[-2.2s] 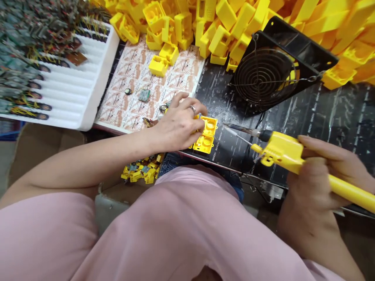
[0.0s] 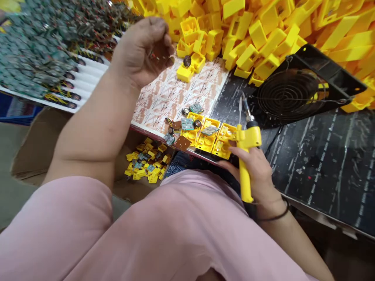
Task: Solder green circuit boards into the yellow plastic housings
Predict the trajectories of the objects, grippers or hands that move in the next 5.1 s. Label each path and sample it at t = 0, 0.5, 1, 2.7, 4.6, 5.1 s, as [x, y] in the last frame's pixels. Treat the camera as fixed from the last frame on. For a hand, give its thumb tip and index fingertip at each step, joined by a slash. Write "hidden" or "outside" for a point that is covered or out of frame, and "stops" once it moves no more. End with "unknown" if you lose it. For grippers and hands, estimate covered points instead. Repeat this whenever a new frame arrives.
yellow soldering gun: [245, 155] [271, 174] [307, 201] [287, 198] hidden hidden
green circuit board with speaker: [154, 53] hidden hidden hidden hidden [199, 144]
left hand: [161, 23]/[166, 36] [214, 140]/[210, 145] [212, 140]/[209, 144] [212, 143]/[207, 146] [217, 134]/[211, 140] [192, 70]/[182, 66]

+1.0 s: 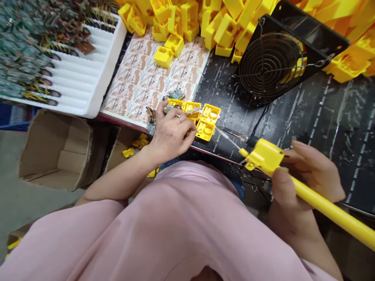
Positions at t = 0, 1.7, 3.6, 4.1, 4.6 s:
yellow soldering gun: [284, 178] [263, 176] hidden hidden [279, 141]
yellow plastic housing: [163, 57] [163, 57] [163, 57] [168, 56] [206, 87]
left hand: [194, 126]/[192, 131] [194, 130]/[191, 134] [198, 119]/[195, 127] [170, 54]/[162, 51] [209, 81]/[208, 72]
right hand: [271, 166]/[292, 143] [246, 166]/[252, 164] unknown

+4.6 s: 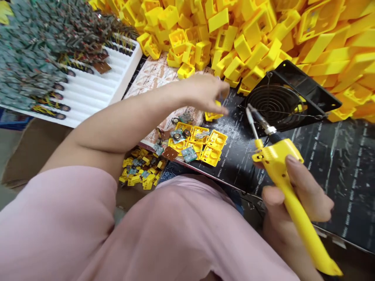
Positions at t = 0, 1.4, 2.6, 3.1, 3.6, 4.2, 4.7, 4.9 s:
yellow soldering gun: [287, 186] [297, 160] [262, 160] [268, 162] [274, 164] [270, 162] [256, 155] [255, 155]
yellow plastic housing: [214, 112] [211, 123] stops
left hand: [217, 108]/[217, 100] [199, 121]/[201, 123] [201, 122]/[200, 123] [200, 123]/[199, 123] [185, 105]/[187, 109] [201, 116]/[203, 118] stops
right hand: [260, 182]/[281, 158] [276, 157]/[301, 117] [236, 152]/[243, 154] unknown

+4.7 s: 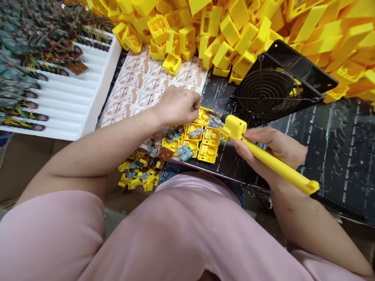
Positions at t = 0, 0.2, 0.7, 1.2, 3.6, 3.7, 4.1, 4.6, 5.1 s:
yellow soldering gun: [253, 147] [252, 147] [253, 146] [247, 144] [305, 182] [273, 167] [204, 107] [195, 130] [199, 130]
yellow plastic housing: hidden hidden hidden hidden [198, 118] [197, 119] [196, 119] [180, 132] [187, 141]
yellow plastic housing: hidden hidden hidden hidden [184, 126] [183, 131] [183, 133] [172, 135] [170, 136]
yellow plastic housing: hidden hidden hidden hidden hidden [174, 138] [168, 136] [161, 132] [154, 129]
yellow plastic housing: hidden hidden hidden hidden hidden hidden [142, 118] [154, 115] hidden
left hand: [193, 111]/[194, 111] [193, 111]/[193, 111] [193, 112]/[193, 111] [194, 111]/[194, 111] [189, 128]/[200, 114] [174, 117]/[186, 105] [179, 144]/[182, 121] [180, 145]/[172, 119] [154, 134]/[165, 122]
right hand: [230, 141]/[242, 140] [230, 140]/[242, 141] [231, 139]/[238, 141] [226, 137]/[235, 137] [274, 185]/[312, 152] [242, 162]/[244, 147] [195, 129]/[189, 113] [184, 147]/[182, 135] [183, 146]/[185, 131]

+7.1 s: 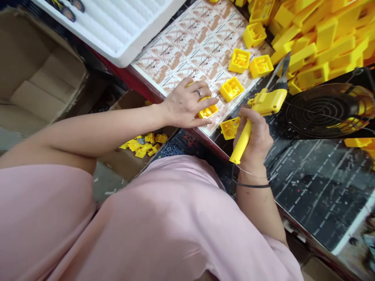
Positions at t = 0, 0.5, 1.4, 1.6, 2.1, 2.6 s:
yellow soldering gun: [255, 117] [244, 120] [278, 137] [273, 136] [262, 148] [290, 157]
yellow plastic housing: [231, 128] [228, 128] [253, 135] [252, 136] [247, 146] [257, 150]
yellow plastic housing: [207, 108] [207, 109] [227, 130] [227, 131] [235, 137] [242, 137]
yellow plastic housing: hidden hidden [217, 118] [217, 119] [224, 127] [227, 124]
yellow plastic housing: hidden hidden [200, 93] [202, 97] [206, 104] [210, 111]
left hand: [210, 123]/[215, 101] [216, 124]/[215, 101] [217, 134]/[224, 106] [216, 137]/[226, 111] [225, 142]/[228, 119] [230, 99]/[245, 65]
right hand: [239, 120]/[237, 110] [222, 130]/[226, 116] [247, 143]/[262, 129] [242, 144]/[255, 130] [231, 153]/[247, 138] [259, 151]/[275, 144]

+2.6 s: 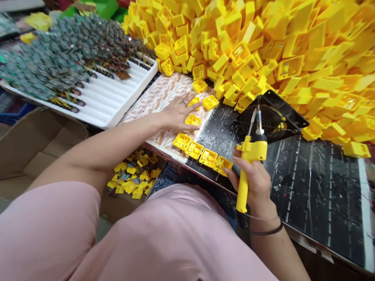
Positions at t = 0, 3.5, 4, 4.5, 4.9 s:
yellow soldering gun: [247, 165] [255, 170] [260, 172] [257, 173] [254, 172]
yellow plastic housing: [193, 120] [206, 117] stops
bunch of green circuit boards: hidden hidden hidden [151, 58] [152, 30]
left hand: [197, 128]/[201, 103] [168, 91]/[166, 77] [161, 79]/[163, 69] [143, 73]/[150, 60] [149, 57]/[149, 31]
right hand: [227, 166]/[231, 158] [242, 160]/[241, 160] [247, 159]/[247, 160] [245, 159]/[244, 161] [245, 159]/[240, 158]

